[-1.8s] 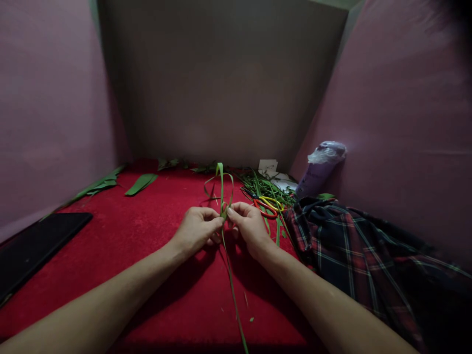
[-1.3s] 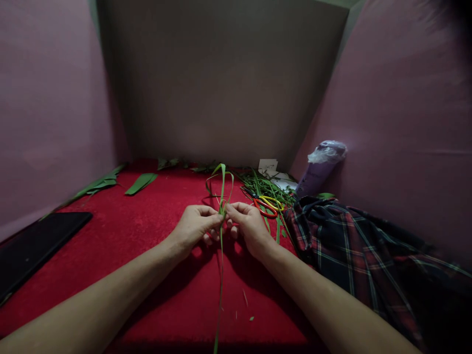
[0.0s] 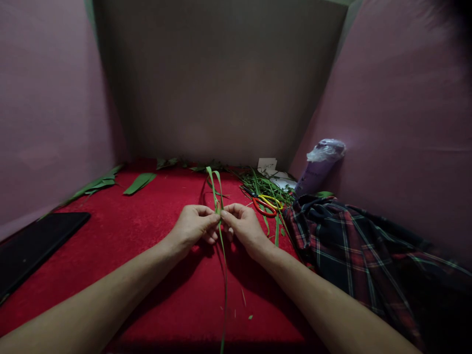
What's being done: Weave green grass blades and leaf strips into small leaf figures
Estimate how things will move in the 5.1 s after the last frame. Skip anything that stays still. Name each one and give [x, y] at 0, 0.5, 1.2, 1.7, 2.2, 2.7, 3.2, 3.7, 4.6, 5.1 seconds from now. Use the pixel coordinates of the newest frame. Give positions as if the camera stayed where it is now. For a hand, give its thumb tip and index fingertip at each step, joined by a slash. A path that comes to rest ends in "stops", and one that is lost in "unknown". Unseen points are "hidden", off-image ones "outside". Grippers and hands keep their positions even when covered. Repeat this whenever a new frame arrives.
left hand: [224, 214]/[219, 222] [220, 210]/[215, 218] [221, 210]/[214, 218] [222, 210]/[214, 219] [217, 204]/[212, 204] [217, 205]/[212, 209] [216, 206]/[209, 209] [215, 206]/[210, 209] [215, 204]/[211, 208] [211, 198]/[209, 202]
right hand: [221, 212]/[222, 216] [216, 218]/[220, 224] [216, 217]/[220, 225] [217, 219]/[221, 225] [217, 222]/[219, 228] [214, 222]/[219, 229] [214, 223]/[217, 231] [213, 223]/[218, 230] [213, 223]/[218, 231] [218, 223]/[222, 225]

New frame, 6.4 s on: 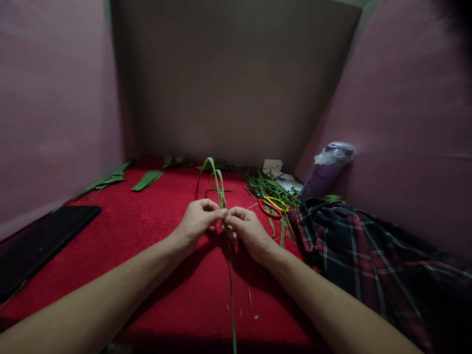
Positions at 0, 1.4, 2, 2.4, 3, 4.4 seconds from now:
right hand: [224, 216]/[228, 224] [226, 215]/[228, 222] [227, 215]/[228, 223] [227, 213]/[227, 224] [224, 216]/[227, 224] [232, 208]/[232, 214]

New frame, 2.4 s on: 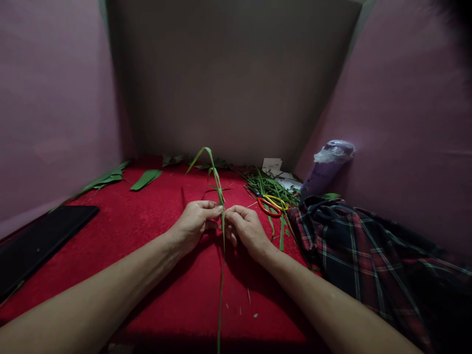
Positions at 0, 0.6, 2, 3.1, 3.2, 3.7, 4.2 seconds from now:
left hand: [227, 209]/[223, 214] [226, 211]/[223, 210] [231, 214]/[226, 215] stops
right hand: [226, 212]/[226, 223] [223, 215]/[226, 223] [231, 207]/[231, 213] [231, 209]/[230, 204] [232, 208]/[231, 200] [234, 204]/[231, 204] [232, 210]/[230, 212]

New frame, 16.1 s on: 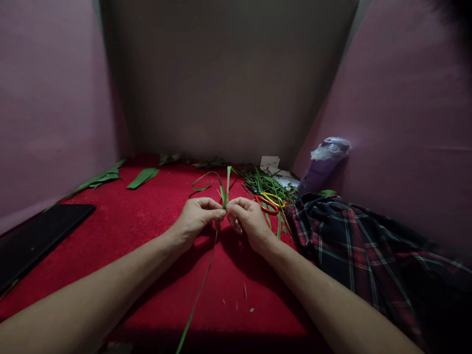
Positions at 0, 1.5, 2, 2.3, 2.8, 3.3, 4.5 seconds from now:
woven green leaf figure with long strips: [224, 205] [225, 208] [225, 209] [225, 210] [226, 213] [227, 214] [225, 210]
left hand: [229, 212]/[222, 214] [225, 217]/[223, 219] [224, 219]/[222, 221] [221, 220]/[221, 222] [225, 222]/[222, 224] stops
right hand: [228, 206]/[231, 211] [235, 204]/[230, 201] [233, 207]/[228, 205] stops

